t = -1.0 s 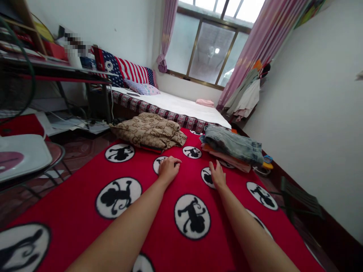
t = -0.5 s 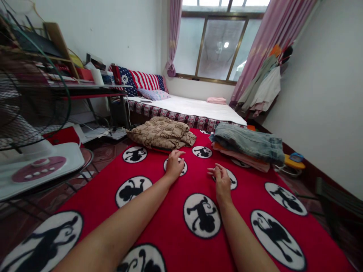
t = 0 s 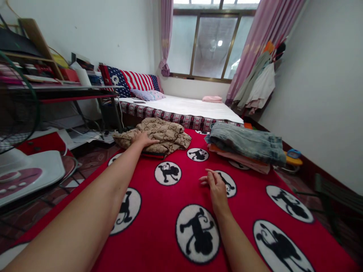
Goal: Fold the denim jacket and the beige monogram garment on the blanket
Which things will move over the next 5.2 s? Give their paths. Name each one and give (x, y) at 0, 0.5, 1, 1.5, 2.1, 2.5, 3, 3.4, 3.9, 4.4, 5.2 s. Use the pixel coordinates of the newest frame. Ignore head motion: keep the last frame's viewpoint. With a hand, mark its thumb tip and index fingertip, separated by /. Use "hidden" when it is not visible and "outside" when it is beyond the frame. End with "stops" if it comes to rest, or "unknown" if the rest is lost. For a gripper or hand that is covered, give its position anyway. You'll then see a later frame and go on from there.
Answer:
beige monogram jacket: (156, 137) (157, 134) (192, 215) (198, 214) (192, 223) (193, 219) (193, 218) (191, 222) (191, 240) (182, 227) (176, 225)
left hand: (159, 141)/(146, 132) (154, 125)/(147, 124) outside (147, 180)/(144, 163) (158, 207)/(166, 195) (178, 172)/(183, 144) (180, 179)/(200, 183) (177, 184)/(189, 183) (173, 186)/(188, 169) unknown

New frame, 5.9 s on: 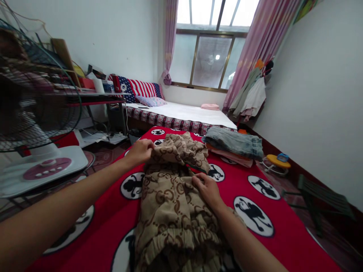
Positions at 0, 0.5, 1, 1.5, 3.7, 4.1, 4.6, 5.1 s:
beige monogram jacket: (176, 195) (177, 188) (175, 187) (181, 191) (181, 189) (179, 190) (173, 207) (176, 188)
left hand: (150, 149)/(154, 151) (106, 149)/(108, 149) (173, 195)/(194, 192) (128, 182)/(131, 186) (177, 151)/(171, 136) (171, 156)/(173, 149) (150, 182)/(161, 167) unknown
right hand: (193, 177)/(193, 178) (213, 175)/(212, 172) (191, 163)/(188, 158) (259, 197)/(266, 191) (202, 160)/(210, 150) (198, 164)/(197, 167) (222, 196)/(207, 187) (217, 133)/(217, 128)

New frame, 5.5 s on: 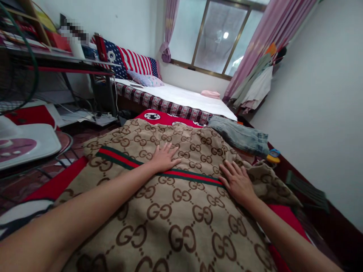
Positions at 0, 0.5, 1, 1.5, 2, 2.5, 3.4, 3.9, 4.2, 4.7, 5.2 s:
beige monogram jacket: (176, 193) (178, 190) (180, 189) (178, 187) (178, 197) (173, 204) (167, 199) (177, 208) (177, 210) (203, 214) (200, 195)

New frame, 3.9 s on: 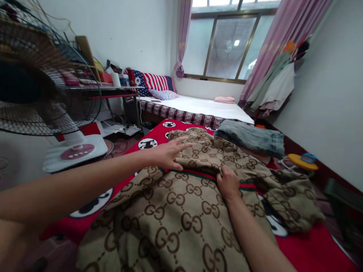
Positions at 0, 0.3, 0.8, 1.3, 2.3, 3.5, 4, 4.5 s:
beige monogram jacket: (190, 195) (189, 195) (209, 196) (211, 189) (203, 189) (197, 181) (202, 179) (193, 171)
left hand: (183, 169)/(193, 144) (131, 203)/(137, 182) (181, 184)/(184, 187) (198, 168)/(196, 155) (174, 155)/(174, 156) (182, 163)/(180, 158) (180, 155)/(173, 148) (165, 142)/(164, 143)
right hand: (220, 172)/(219, 168) (213, 170)/(219, 153) (229, 137)/(230, 133) (236, 164)/(244, 157) unknown

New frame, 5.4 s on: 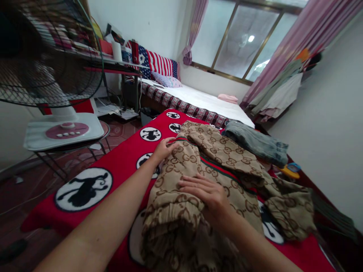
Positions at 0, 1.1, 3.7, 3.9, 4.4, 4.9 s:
left hand: (179, 144)/(177, 140) (194, 167)/(191, 153) (199, 156)/(196, 147) (192, 141)/(193, 138) (185, 136)/(186, 137) (193, 153)/(195, 144)
right hand: (194, 201)/(177, 193) (230, 184)/(225, 183) unknown

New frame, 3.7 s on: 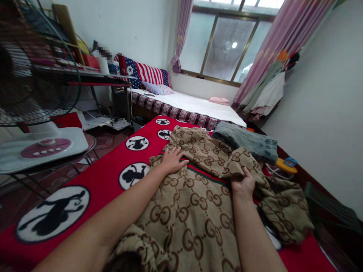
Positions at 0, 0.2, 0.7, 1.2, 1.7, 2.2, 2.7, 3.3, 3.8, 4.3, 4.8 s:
left hand: (188, 161)/(186, 153) (178, 146)/(181, 143) (170, 142)/(172, 143) (179, 159)/(182, 150) (160, 167)/(162, 169) (187, 154)/(186, 144) (191, 152)/(189, 146) (174, 163)/(173, 151) (190, 162)/(190, 153) (183, 172)/(184, 158) (182, 173)/(184, 160)

